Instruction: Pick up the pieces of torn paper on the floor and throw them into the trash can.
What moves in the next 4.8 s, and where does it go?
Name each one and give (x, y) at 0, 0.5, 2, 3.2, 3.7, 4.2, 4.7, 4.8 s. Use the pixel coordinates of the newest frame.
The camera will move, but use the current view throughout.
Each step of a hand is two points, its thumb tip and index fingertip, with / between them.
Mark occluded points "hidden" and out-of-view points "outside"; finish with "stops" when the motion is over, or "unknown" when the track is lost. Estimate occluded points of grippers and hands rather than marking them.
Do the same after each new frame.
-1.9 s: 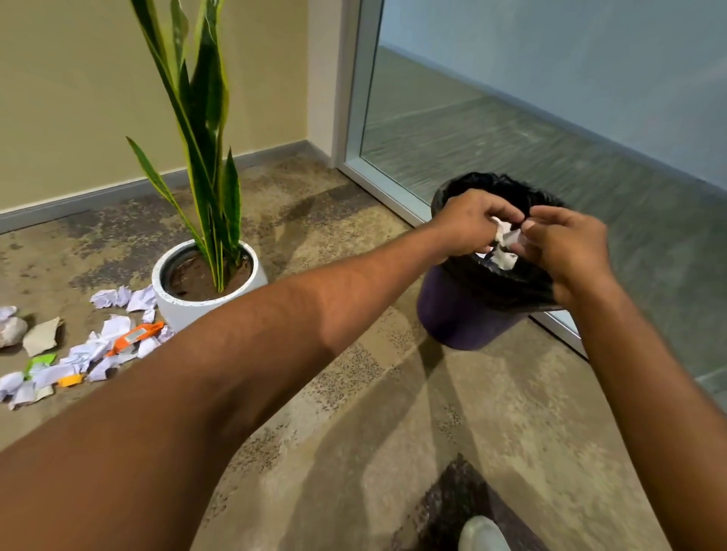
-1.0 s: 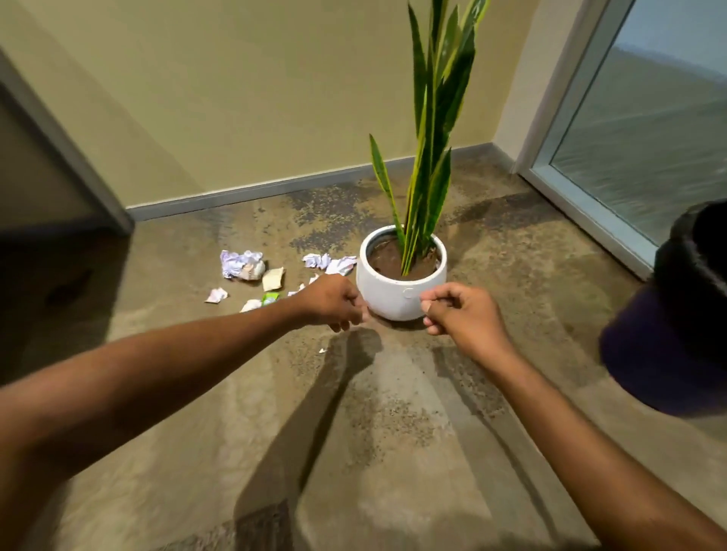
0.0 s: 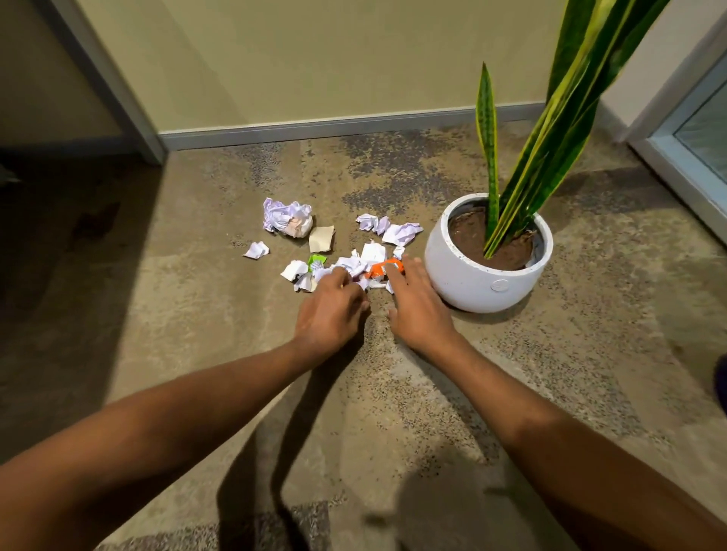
bunch of white and orange paper scraps: (369, 269) (364, 279) (431, 317) outside hidden hidden hidden hidden
left hand: (363, 303)/(358, 301) (364, 294)/(359, 297) (415, 331)/(418, 312) outside outside outside (368, 330)/(372, 318) (360, 352)/(358, 331)
right hand: (399, 312)/(391, 267) (392, 303)/(379, 282) (422, 356)/(426, 308) outside outside outside (465, 329)/(471, 311) (428, 338)/(435, 311)

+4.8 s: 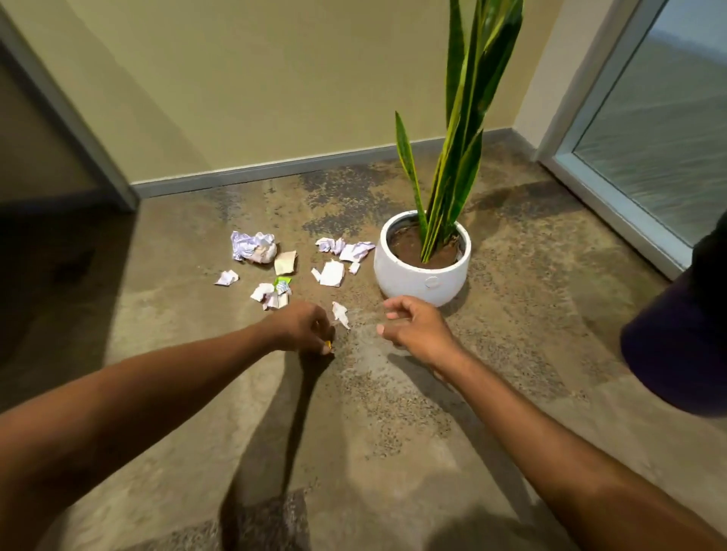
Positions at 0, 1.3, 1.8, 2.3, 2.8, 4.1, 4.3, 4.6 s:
bunch of white and green paper scraps: (273, 293) (278, 293) (292, 292) (307, 296) (380, 262) outside hidden hidden
left hand: (322, 353)/(320, 336) (282, 319)/(259, 281) (287, 308)/(290, 287) (297, 317)/(307, 291) (365, 290)/(377, 259) outside outside (680, 180)/(673, 206)
right hand: (376, 331)/(381, 309) (317, 305)/(318, 267) (285, 306)/(285, 286) (315, 314)/(307, 291) (380, 293)/(372, 267) outside outside (726, 211)/(726, 189)

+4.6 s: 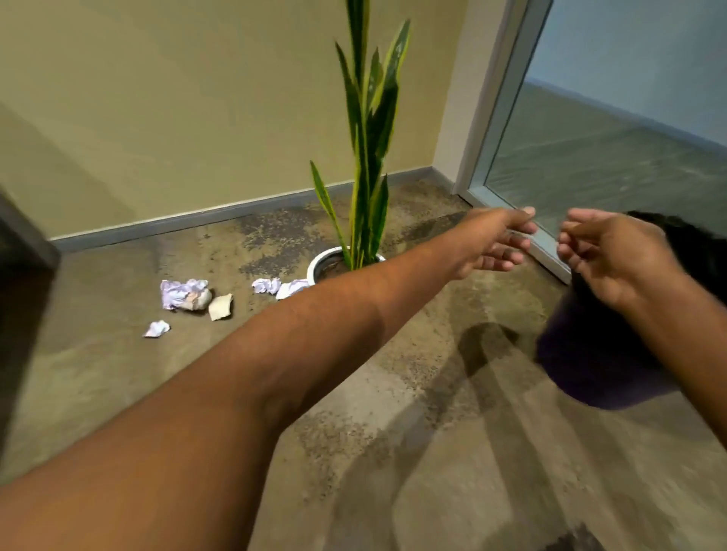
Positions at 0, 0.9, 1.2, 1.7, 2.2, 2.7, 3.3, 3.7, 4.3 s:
bunch of pale lilac paper scraps: (279, 287) (279, 287) (279, 287) (262, 283) (242, 296) (232, 296) (220, 314) (238, 303) (392, 241)
left hand: (530, 210)/(531, 231) (209, 293)/(211, 299) (162, 332)/(160, 326) (167, 332)/(156, 333) (213, 317)/(205, 318) (210, 319)/(209, 311) (216, 326)/(217, 309) (235, 312)/(233, 298) (386, 247)/(386, 235)
right hand: (569, 232)/(566, 215) (271, 307)/(269, 295) (250, 319)/(266, 291) (247, 302)/(278, 265) (251, 305)/(243, 283) (245, 316)/(227, 290) (220, 333)/(210, 313) (238, 329)/(232, 302) (383, 268)/(385, 237)

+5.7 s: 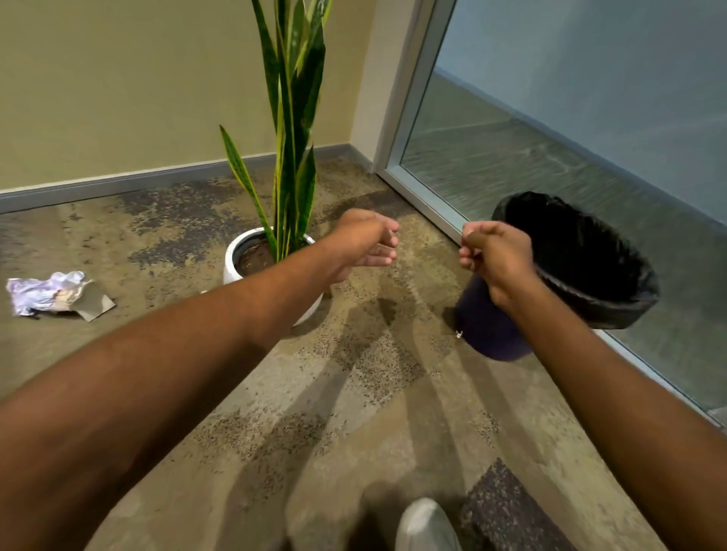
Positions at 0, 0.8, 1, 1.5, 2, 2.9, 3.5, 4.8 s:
tiny white paper scrap: (459, 334) (459, 334) (459, 334) (458, 331) (457, 333) (475, 267) (491, 207) hidden
left hand: (386, 249)/(394, 238) (374, 315)/(380, 305) (367, 321)/(371, 309) (357, 327)/(359, 315) (345, 325)/(353, 320) (335, 331)/(341, 326) (352, 314)/(356, 309) (117, 259)/(126, 260)
right hand: (463, 248)/(464, 241) (450, 334)/(450, 341) (454, 334)/(451, 338) (443, 334)/(446, 335) (456, 339)/(456, 340) (453, 335)/(451, 340) (493, 215)/(493, 217) (189, 223)/(185, 220)

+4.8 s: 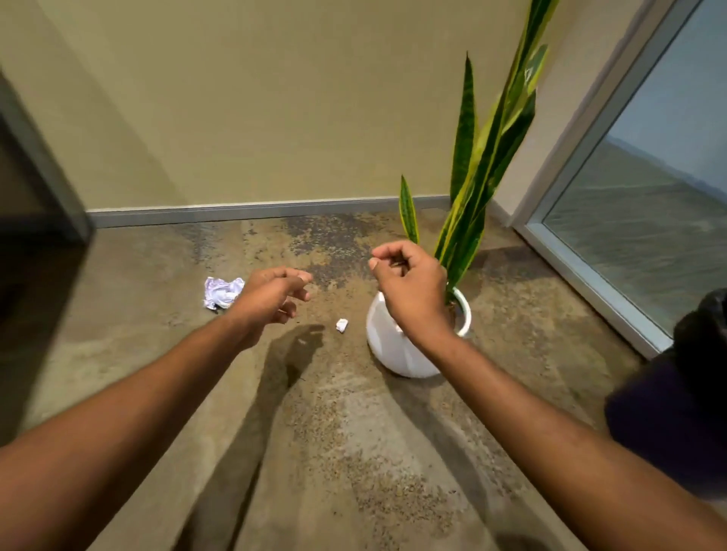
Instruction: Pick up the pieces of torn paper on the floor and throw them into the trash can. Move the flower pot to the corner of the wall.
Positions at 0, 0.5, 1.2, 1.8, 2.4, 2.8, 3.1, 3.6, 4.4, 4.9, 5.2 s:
large crumpled paper wad with cardboard scrap: (223, 293) (223, 293) (244, 297) (264, 322) (387, 304) (647, 291) outside outside stops
left hand: (299, 282)/(304, 283) (155, 345)/(162, 336) (230, 326)/(222, 278) (253, 339)/(254, 321) (388, 320)/(389, 293) (641, 309)/(657, 274) outside outside (246, 320)/(244, 313) (180, 364)/(160, 348) (180, 366)/(160, 350)
right hand: (371, 264)/(370, 261) (335, 342)/(328, 326) (253, 326)/(253, 288) (275, 351)/(273, 317) (391, 343)/(404, 301) (632, 334)/(660, 297) outside outside (328, 305)/(324, 304) (187, 317)/(184, 320) (162, 316)/(166, 317)

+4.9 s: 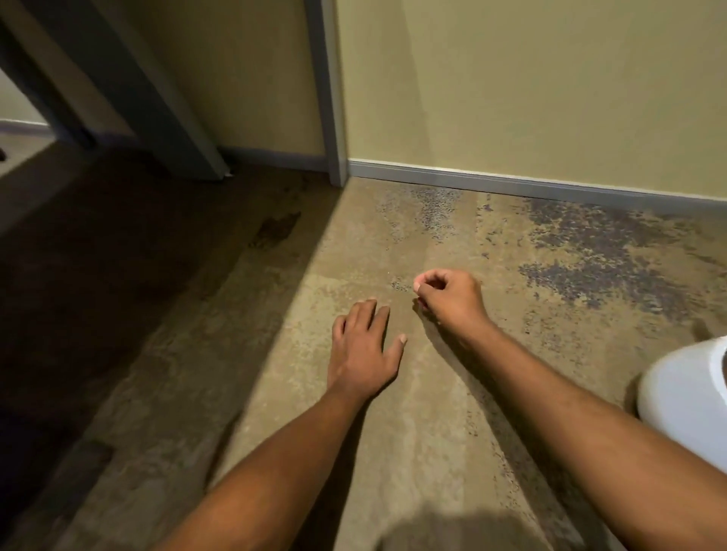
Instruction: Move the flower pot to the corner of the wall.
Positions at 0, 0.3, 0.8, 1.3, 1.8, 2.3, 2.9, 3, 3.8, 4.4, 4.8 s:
left hand: (401, 333)/(385, 307) (399, 334)/(383, 309) (399, 333)/(382, 307) (399, 333)/(382, 306) (399, 333)/(381, 307) (398, 334)/(380, 308) (401, 333)/(383, 306) (401, 335)/(382, 304) outside outside outside/(707, 326)
right hand: (417, 287)/(415, 289) (390, 276)/(392, 277) (392, 265)/(398, 271) (404, 269)/(403, 274) (389, 269)/(392, 270) (392, 270)/(398, 274) (480, 315)/(487, 320) (536, 331)/(548, 339) unknown

